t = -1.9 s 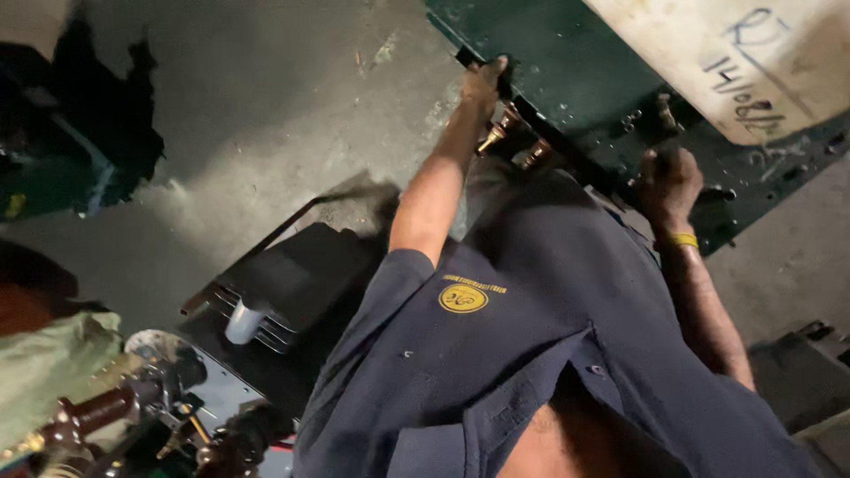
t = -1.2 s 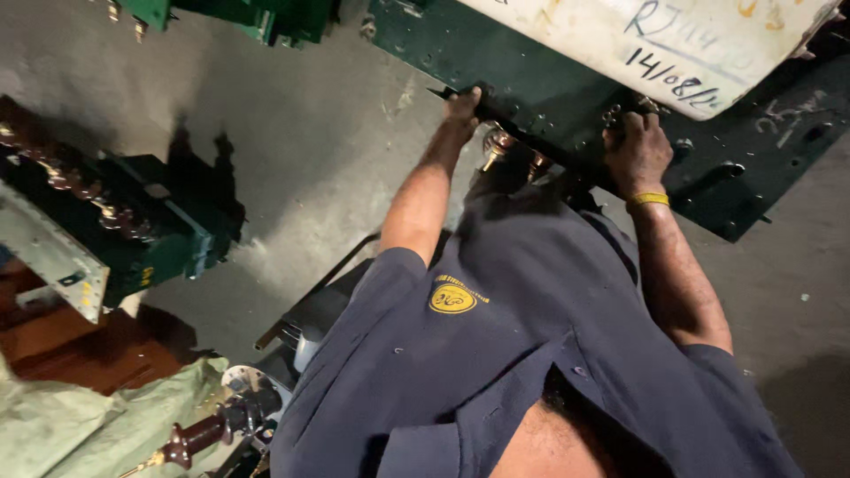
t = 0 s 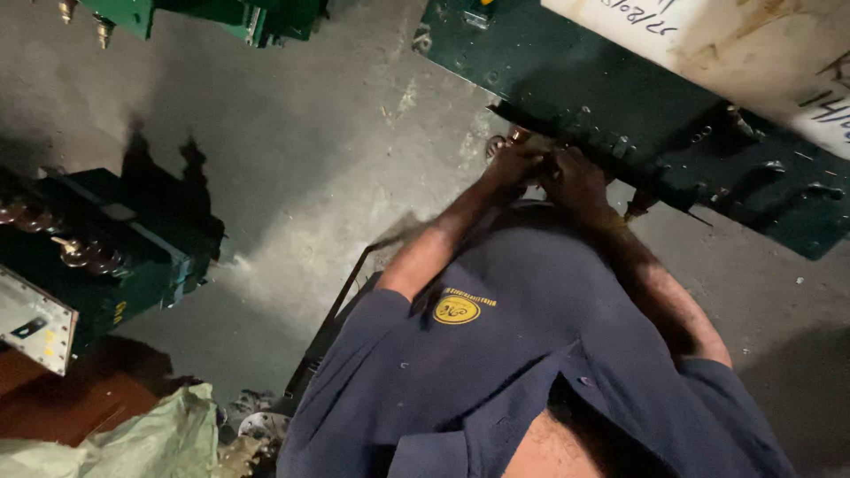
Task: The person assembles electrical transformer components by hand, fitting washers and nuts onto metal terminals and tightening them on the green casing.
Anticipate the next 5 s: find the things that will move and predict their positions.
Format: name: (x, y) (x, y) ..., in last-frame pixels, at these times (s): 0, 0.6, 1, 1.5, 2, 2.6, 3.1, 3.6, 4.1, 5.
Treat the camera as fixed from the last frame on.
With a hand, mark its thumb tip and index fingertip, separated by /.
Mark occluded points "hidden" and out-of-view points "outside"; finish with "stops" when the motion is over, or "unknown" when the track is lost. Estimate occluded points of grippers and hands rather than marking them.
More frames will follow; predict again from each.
black rubber gasket strip: (600, 162) (593, 157) (555, 138) (556, 133) (561, 130) (567, 142) (563, 137) (568, 147) (568, 150) (575, 150)
left hand: (542, 163)/(547, 158) (536, 110)/(538, 108) (535, 95)/(557, 99) (557, 117)/(558, 94) (568, 120)/(565, 95) (552, 99)/(557, 115) (557, 112)/(554, 92) (559, 95)/(562, 119) (551, 94)/(561, 117) (550, 92)/(559, 115)
right hand: (542, 173)/(547, 155) (542, 184)/(547, 187) (558, 133)/(567, 130) (567, 124)/(571, 116) (564, 125)/(567, 113) (572, 111)/(580, 111) (563, 115)/(568, 107) (568, 117)/(568, 109) (557, 115)/(561, 107) (557, 119)/(576, 114)

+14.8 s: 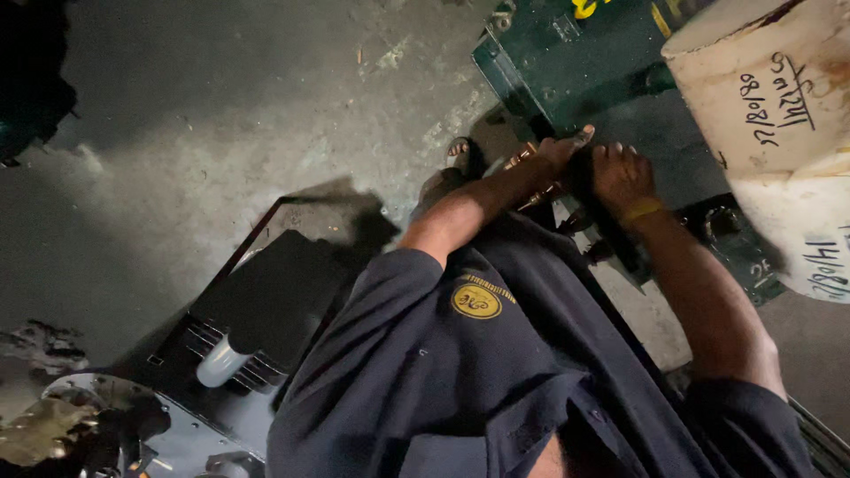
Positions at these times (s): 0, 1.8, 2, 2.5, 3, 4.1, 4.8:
black rubber gasket strip: (586, 193) (592, 201) (597, 200) (584, 183) (579, 173) (576, 164) (571, 161)
left hand: (589, 124)/(580, 160) (559, 111)/(561, 113) (568, 109)/(563, 114) (558, 118)/(548, 130) (548, 117)/(571, 128) (554, 123)/(556, 128) (549, 88)/(570, 99)
right hand: (600, 162)/(606, 154) (679, 218)/(684, 216) (675, 212)/(683, 211) (608, 162)/(621, 153) (601, 155)/(611, 148) (588, 175)/(593, 178) (578, 148)/(586, 127)

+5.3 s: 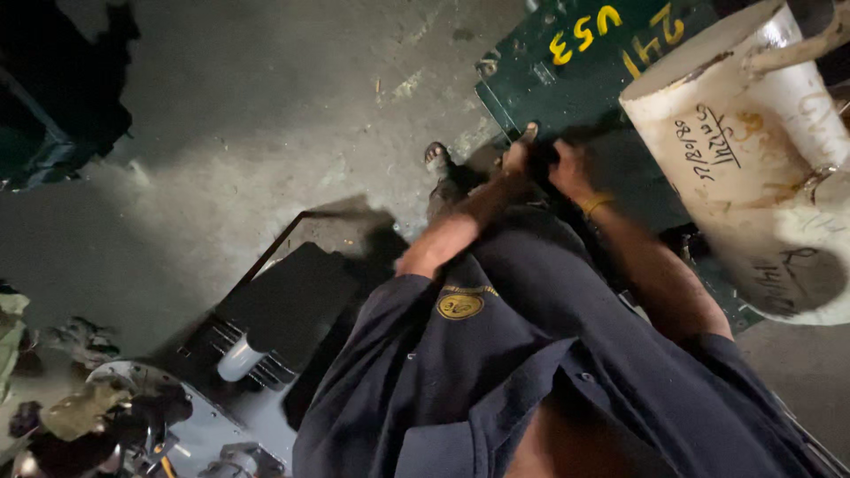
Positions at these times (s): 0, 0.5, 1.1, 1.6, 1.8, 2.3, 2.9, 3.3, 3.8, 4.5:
left hand: (533, 120)/(549, 138) (541, 136)/(536, 142) (533, 124)/(527, 148) (534, 125)/(530, 148) (535, 123)/(540, 155) (536, 125)/(534, 147) (536, 124)/(549, 140) (538, 122)/(549, 144) (535, 120)/(555, 141) (537, 125)/(540, 144)

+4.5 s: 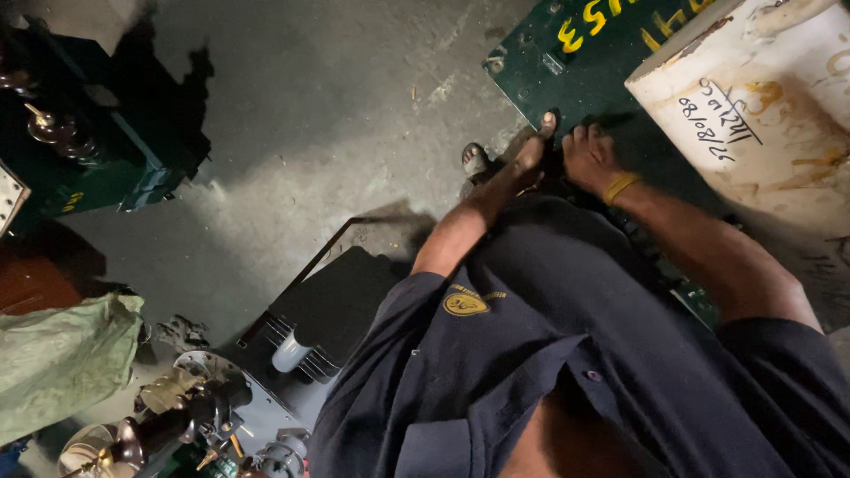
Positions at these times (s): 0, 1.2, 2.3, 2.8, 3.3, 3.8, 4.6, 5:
black rubber gasket strip: (568, 187) (562, 184) (561, 183) (544, 169) (555, 181) (544, 168) (565, 174) (523, 159)
left hand: (549, 117)/(558, 136) (549, 117)/(557, 138) (547, 121)/(562, 144) (547, 119)/(569, 146) (548, 119)/(568, 152) (546, 119)/(576, 140) (538, 110)/(544, 114) (525, 147)/(534, 149)
right hand: (568, 152)/(574, 144) (566, 149)/(571, 144) (567, 151)/(570, 146) (559, 164)/(564, 162) (564, 154)/(568, 148) (559, 158)/(570, 154) (600, 174)/(612, 162) (527, 161)/(538, 148)

